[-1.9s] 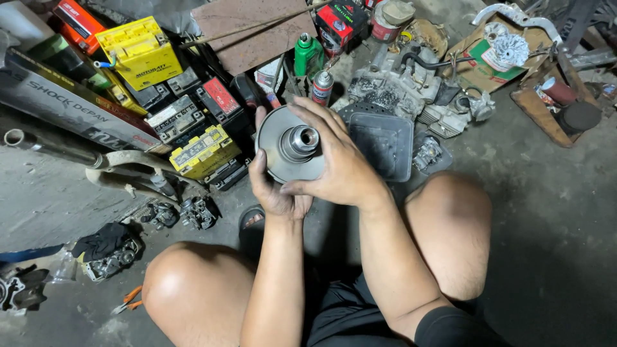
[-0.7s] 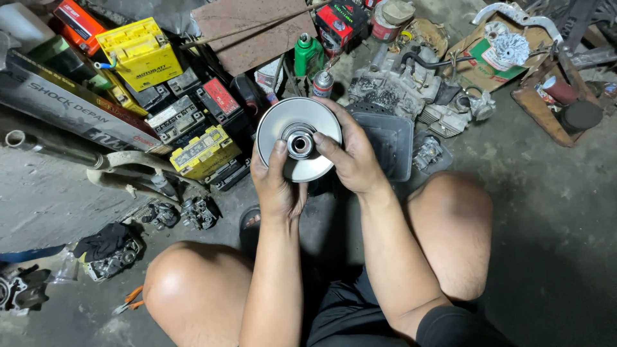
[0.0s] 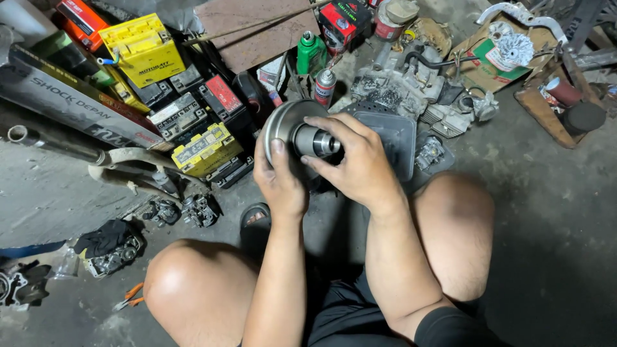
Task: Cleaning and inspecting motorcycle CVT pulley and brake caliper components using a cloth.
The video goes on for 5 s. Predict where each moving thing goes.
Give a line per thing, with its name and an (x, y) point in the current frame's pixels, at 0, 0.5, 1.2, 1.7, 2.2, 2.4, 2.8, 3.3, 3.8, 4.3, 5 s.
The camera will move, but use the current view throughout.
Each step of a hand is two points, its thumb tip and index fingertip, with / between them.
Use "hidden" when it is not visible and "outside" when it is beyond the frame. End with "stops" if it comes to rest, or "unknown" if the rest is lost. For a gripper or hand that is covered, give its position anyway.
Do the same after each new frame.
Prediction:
silver CVT pulley assembly: (300, 141) (304, 142) (315, 141) (315, 155) (327, 159) (330, 159) (337, 161) (352, 161) (357, 155) (364, 153) (378, 145)
left hand: (279, 139)/(273, 118) (291, 145)/(283, 122) (283, 164)/(298, 124) (347, 205)/(280, 110) (364, 212)/(301, 118) (365, 204)/(305, 117) (365, 204)/(323, 126) (374, 210)/(337, 129) (379, 224)/(332, 111) (384, 199)/(345, 111) (396, 208)/(360, 102)
right hand: (307, 162)/(305, 122) (308, 163)/(311, 127) (322, 163)/(325, 127) (329, 174)/(325, 130) (336, 205)/(313, 107) (342, 198)/(322, 99) (353, 195)/(332, 101) (369, 194)/(351, 97) (370, 201)/(363, 93) (366, 185)/(371, 89) (383, 187)/(387, 92)

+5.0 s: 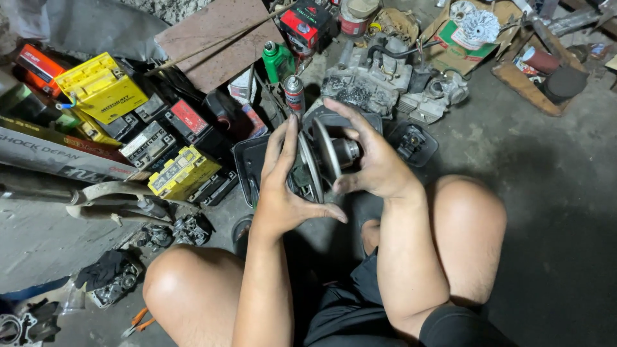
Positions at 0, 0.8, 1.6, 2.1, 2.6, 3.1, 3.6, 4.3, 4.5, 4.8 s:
silver CVT pulley assembly: (321, 158) (338, 154) (340, 152) (338, 150) (334, 152) (346, 150) (356, 155) (358, 137) stops
green cloth: (301, 181) (301, 181) (301, 181) (301, 181) (301, 181) (301, 181) (301, 181) (301, 181) (301, 181) (273, 146)
left hand: (350, 218)/(293, 120) (360, 199)/(324, 122) (356, 194)/(331, 116) (363, 210)/(317, 114) (353, 193)/(313, 111) (365, 201)/(326, 115) (285, 149)/(280, 128) (292, 175)/(284, 159) (300, 177)/(286, 161) (281, 149)/(275, 147)
right hand: (330, 200)/(326, 103) (345, 182)/(346, 94) (349, 180)/(349, 93) (356, 188)/(347, 96) (335, 192)/(339, 97) (362, 168)/(353, 94) (403, 123)/(375, 111) (404, 124)/(370, 109) (408, 124)/(375, 109) (410, 123)/(378, 109)

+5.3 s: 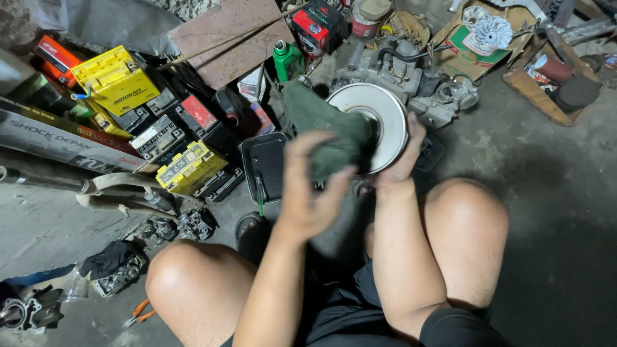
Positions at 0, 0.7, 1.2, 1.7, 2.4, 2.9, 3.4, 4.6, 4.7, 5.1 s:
silver CVT pulley assembly: (366, 128) (361, 140) (377, 132) (351, 139) (367, 128) (351, 128) (327, 150) (301, 169) (305, 169) (295, 165)
green cloth: (330, 133) (351, 139) (352, 150) (361, 150) (345, 157) (308, 145) hidden (344, 142) (348, 140) (345, 137)
left hand: (352, 168)/(331, 134) (362, 151)/(355, 122) (358, 163)/(348, 140) (368, 158)/(369, 134) (358, 165)/(345, 149) (285, 135)/(250, 113) (282, 138)/(321, 115) (257, 165)/(301, 113) (265, 163)/(307, 114) (255, 161)/(286, 125)
right hand: (420, 114)/(390, 101) (406, 130)/(363, 84) (434, 133)/(415, 110) (399, 135)/(360, 86) (421, 122)/(393, 75) (380, 139)/(382, 74) (317, 195)/(359, 93) (334, 156)/(339, 137) (333, 149)/(341, 133) (339, 133)/(352, 113)

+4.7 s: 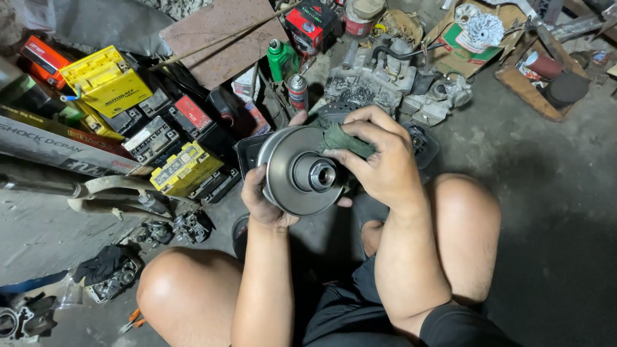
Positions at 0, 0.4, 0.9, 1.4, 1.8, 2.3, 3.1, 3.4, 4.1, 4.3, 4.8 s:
silver CVT pulley assembly: (303, 171) (293, 167) (244, 161) (206, 178) (191, 185) (194, 183) (207, 183) (220, 176) (277, 165) (285, 163) (292, 161)
green cloth: (346, 142) (343, 138) (369, 119) (328, 119) (296, 125) (299, 143) (289, 144) (294, 172) stops
left hand: (263, 165)/(304, 115) (252, 164)/(283, 127) (213, 144)/(235, 110) (169, 165)/(187, 125) (149, 182)/(168, 137) (145, 194)/(173, 140) (156, 189)/(184, 133) (170, 192)/(191, 132) (284, 188)/(253, 123) (264, 205)/(255, 119) (270, 186)/(270, 117)
right hand: (330, 151)/(338, 134) (336, 135)/(349, 114) (409, 102)/(430, 102) (370, 94)/(389, 93) (319, 108)/(332, 100) (309, 127)/(322, 117) (296, 148)/(299, 128) (303, 132)/(281, 123) (278, 217)/(273, 119) (292, 219)/(285, 120) (293, 224)/(281, 128)

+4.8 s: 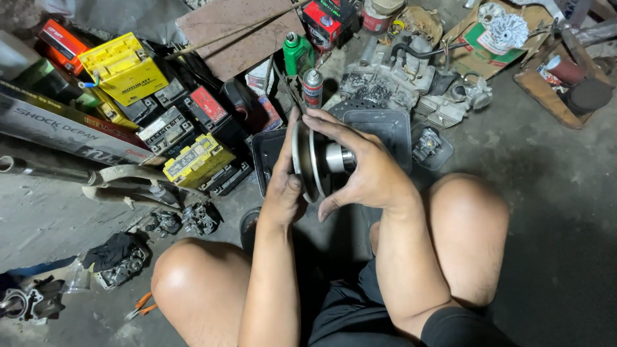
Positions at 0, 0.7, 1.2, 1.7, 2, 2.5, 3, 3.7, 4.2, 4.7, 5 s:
silver CVT pulley assembly: (315, 159) (325, 161) (329, 158) (332, 159) (332, 158) (331, 160) (332, 162) (356, 157) (362, 135) (339, 55) (340, 27)
left hand: (294, 184)/(293, 113) (325, 201)/(302, 115) (318, 220)/(302, 115) (305, 194)/(303, 115) (332, 190)/(306, 114) (336, 209)/(307, 118) (334, 211)/(308, 123) (355, 205)/(333, 121) (360, 188)/(334, 92) (324, 81)/(304, 12) (309, 31)/(331, 2)
right hand: (314, 223)/(307, 125) (320, 211)/(322, 122) (326, 220)/(332, 109) (328, 224)/(331, 111) (324, 211)/(334, 103) (327, 220)/(338, 102) (327, 220)/(337, 108) (353, 213)/(368, 106) (354, 194)/(371, 91) (336, 116)/outside (343, 71)/(344, 1)

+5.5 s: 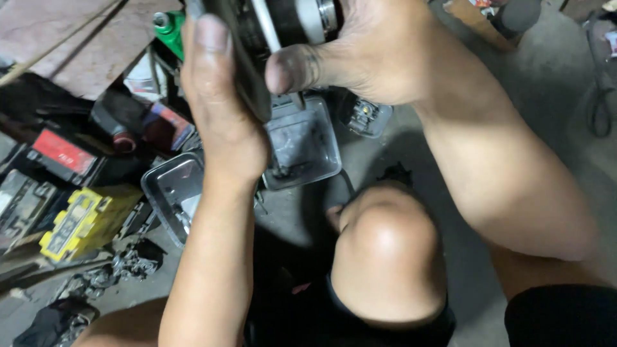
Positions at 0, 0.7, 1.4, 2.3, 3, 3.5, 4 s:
silver CVT pulley assembly: (262, 39) (407, 81) (381, 119) (370, 98) stops
left hand: (211, 39)/(245, 43) (394, 53)/(385, 49) (368, 109)/(356, 104) (332, 106)/(319, 94) (348, 107)/(340, 94) (413, 136)/(396, 134) (402, 145)/(387, 151)
right hand: (279, 88)/(262, 23) (409, 78)/(406, 51) (383, 101)/(381, 117) (382, 88)/(380, 95) (365, 100)/(367, 107) (382, 155)/(398, 157) (381, 155)/(398, 168)

